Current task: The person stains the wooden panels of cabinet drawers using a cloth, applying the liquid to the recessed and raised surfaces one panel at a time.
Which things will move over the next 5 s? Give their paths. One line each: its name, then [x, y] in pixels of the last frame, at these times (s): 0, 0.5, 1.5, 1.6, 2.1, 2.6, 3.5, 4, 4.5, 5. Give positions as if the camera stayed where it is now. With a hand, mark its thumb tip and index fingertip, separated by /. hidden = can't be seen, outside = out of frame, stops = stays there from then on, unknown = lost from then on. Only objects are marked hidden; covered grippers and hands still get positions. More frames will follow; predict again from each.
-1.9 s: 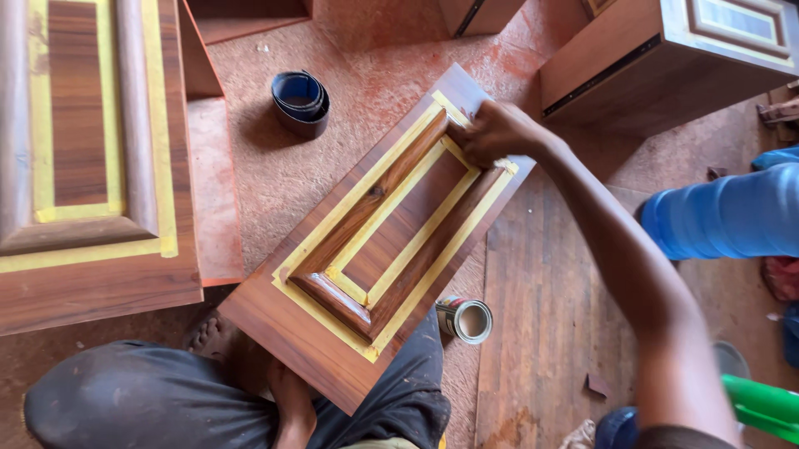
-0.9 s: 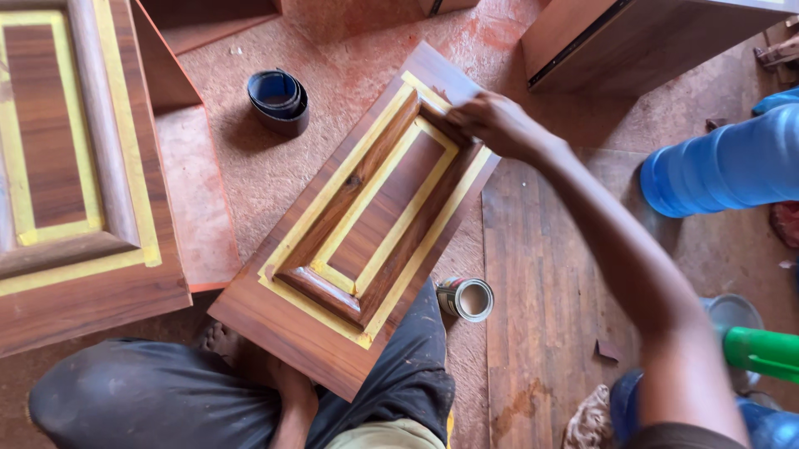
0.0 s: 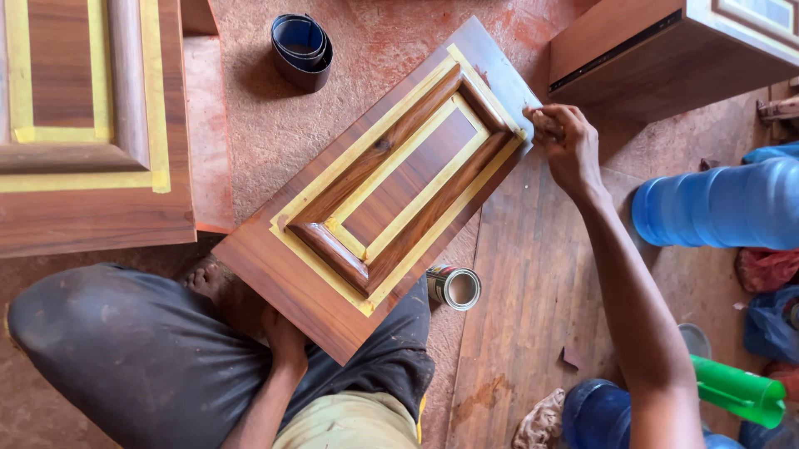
stained cloth: [544, 125] [470, 213] [279, 223] [270, 215] [338, 260] [309, 210] [336, 195] [470, 68] [524, 140] [509, 253]
wooden drawer with yellow-taped front: [402, 182] [409, 185] [386, 171] [389, 172] [384, 170] [394, 170] [395, 183] [394, 188] [389, 187] [514, 101]
left hand: [285, 297]/[292, 285] [285, 297]/[296, 289] [273, 279]/[289, 289] [271, 278]/[288, 289] [274, 276]/[289, 287] [276, 290]/[288, 281] [276, 306]/[286, 301] [274, 309]/[282, 301] [269, 309]/[269, 293] [391, 213]/[380, 197]
right hand: [535, 130]/[527, 120] [487, 215]/[472, 202] [296, 243]/[263, 228] [295, 232]/[260, 216] [337, 270]/[333, 247] [327, 218]/[302, 200] [361, 211]/[343, 183] [474, 80]/[454, 66] [525, 151]/[508, 130] [525, 278]/[519, 250]

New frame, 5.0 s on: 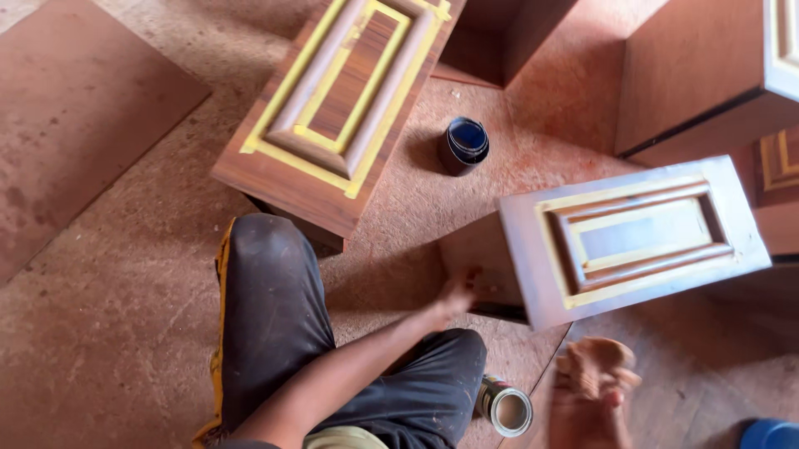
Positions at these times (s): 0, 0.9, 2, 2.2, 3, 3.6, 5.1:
stained cloth: [599, 364] [490, 349] [424, 119] [397, 218] [447, 107] [456, 72] [408, 69]
wooden drawer with yellow-taped front: [639, 237] [658, 201] stops
wooden drawer with yellow-taped front: [351, 77] [359, 83] [304, 96] [318, 82] [350, 111] [340, 103] [326, 100]
left hand: [488, 288]/[482, 271] [312, 187]/[310, 189] [288, 215]/[274, 201] [286, 212]/[274, 198] [282, 210]/[278, 209] stops
right hand: [610, 393]/[610, 367] [502, 371]/[499, 323] [436, 139]/[412, 129] [405, 225]/[395, 201] [446, 99]/[453, 107] [441, 70]/[446, 67] [411, 74]/[417, 62]

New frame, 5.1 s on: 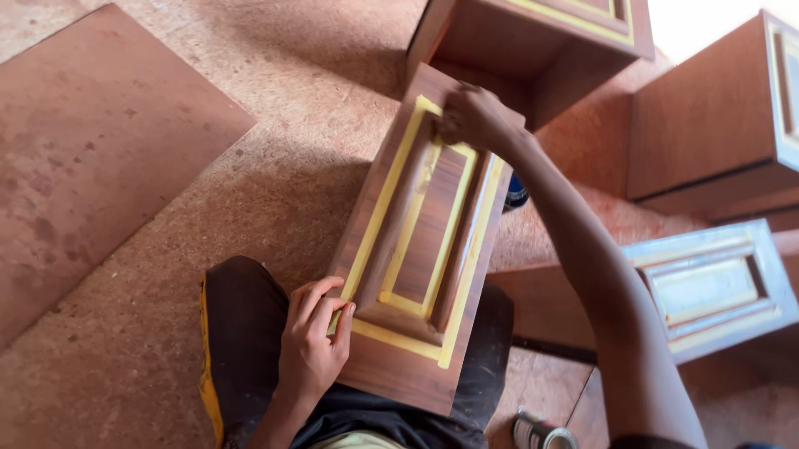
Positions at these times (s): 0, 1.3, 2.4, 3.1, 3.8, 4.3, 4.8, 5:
stained cloth: [447, 125] [426, 126] [421, 167] [420, 151] [444, 114] [476, 131] [532, 147] [506, 126]
wooden drawer with yellow-taped front: [427, 228] [418, 231] [400, 239] [407, 245] [422, 229] stops
left hand: [350, 308]/[341, 308] [350, 306]/[341, 308] [329, 301]/[328, 301] [320, 303]/[324, 305] [319, 303]/[326, 311] [330, 300]/[328, 309] [335, 302]/[330, 306] [338, 303]/[332, 307]
right hand: [450, 130]/[457, 119] [434, 124]/[418, 123] [427, 183]/[406, 174] [428, 162]/[399, 160] [434, 93]/[431, 87] [461, 127]/[453, 125] [518, 152]/[511, 144] [502, 135]/[494, 118]

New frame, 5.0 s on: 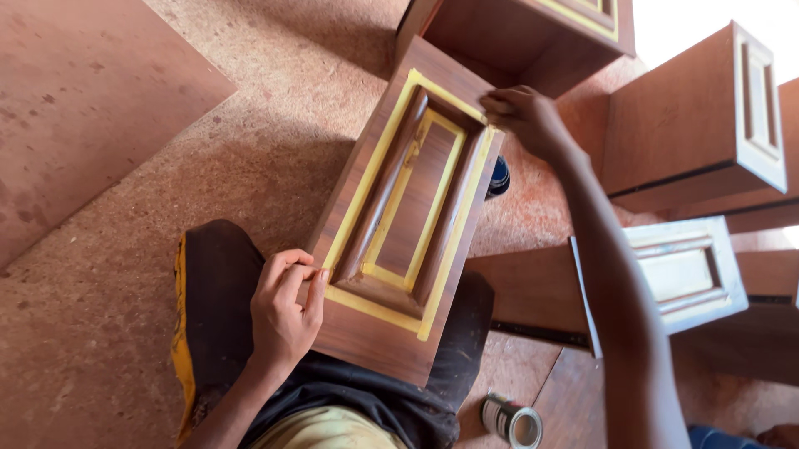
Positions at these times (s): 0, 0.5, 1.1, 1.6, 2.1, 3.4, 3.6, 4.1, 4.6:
stained cloth: [499, 112] [432, 298] [449, 298] [476, 309] [453, 298] [399, 307] [457, 325] [388, 290] [392, 301]
wooden drawer with yellow-taped front: [413, 202] [423, 197] [425, 191] [424, 202] [420, 201] [419, 194] [422, 197] [415, 198] [415, 199]
right hand: [495, 121]/[489, 103] [463, 302]/[431, 284] [448, 271]/[444, 279] [488, 315]/[471, 275] [464, 299]/[451, 268] [420, 322]/[391, 307] [461, 330]/[438, 314] [394, 296]/[395, 283] [400, 299]/[359, 291]

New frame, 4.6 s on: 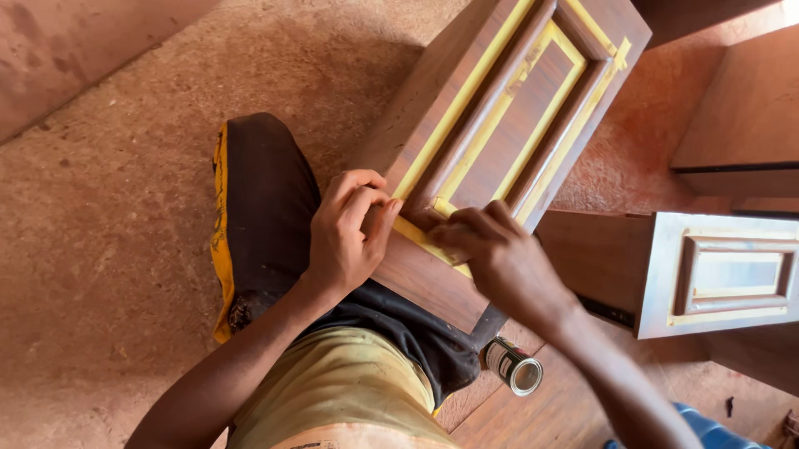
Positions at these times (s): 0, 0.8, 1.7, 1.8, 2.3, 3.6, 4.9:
stained cloth: [452, 237] [570, 156] [528, 221] [495, 230] [518, 178] [618, 85] [592, 44]
left hand: [394, 201]/[382, 202] [390, 197]/[379, 198] [391, 196]/[380, 197] [390, 195]/[381, 195] [381, 189]/[374, 190] [389, 201]/[381, 203] [384, 194]/[376, 195]
right hand: [460, 237]/[419, 220] [568, 192]/[568, 156] [528, 233]/[501, 215] [519, 227]/[490, 217] [550, 168]/[530, 153] [617, 86]/[622, 81] [597, 49]/[575, 40]

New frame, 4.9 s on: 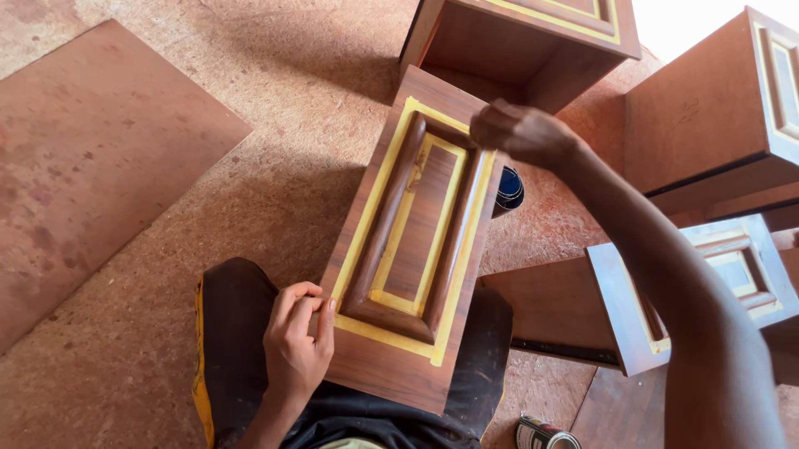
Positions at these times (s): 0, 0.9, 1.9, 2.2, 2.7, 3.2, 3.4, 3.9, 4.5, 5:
stained cloth: [484, 130] [391, 260] [463, 43] [441, 56] [548, 96] [449, 57] [532, 123] [486, 193] [452, 401] [463, 370]
wooden drawer with yellow-taped front: [417, 226] [408, 230] [411, 219] [418, 212] [419, 217] [421, 214] [410, 217] [409, 219] [381, 218] [443, 187]
left hand: [330, 301]/[323, 304] [329, 304]/[320, 311] [324, 294]/[320, 300] [321, 287]/[318, 292] [324, 294]/[317, 304] [321, 291]/[316, 300] [314, 294]/[308, 303] [311, 304]/[306, 305] [277, 341]/[266, 325] [328, 311]/[326, 287]
right hand: [491, 132]/[469, 132] [406, 248]/[391, 226] [456, 46]/[450, 48] [445, 49]/[426, 41] [526, 89]/[528, 93] [443, 49]/[440, 51] [511, 113]/[509, 117] [489, 208]/[486, 197] [455, 417]/[452, 398] [464, 386]/[470, 362]

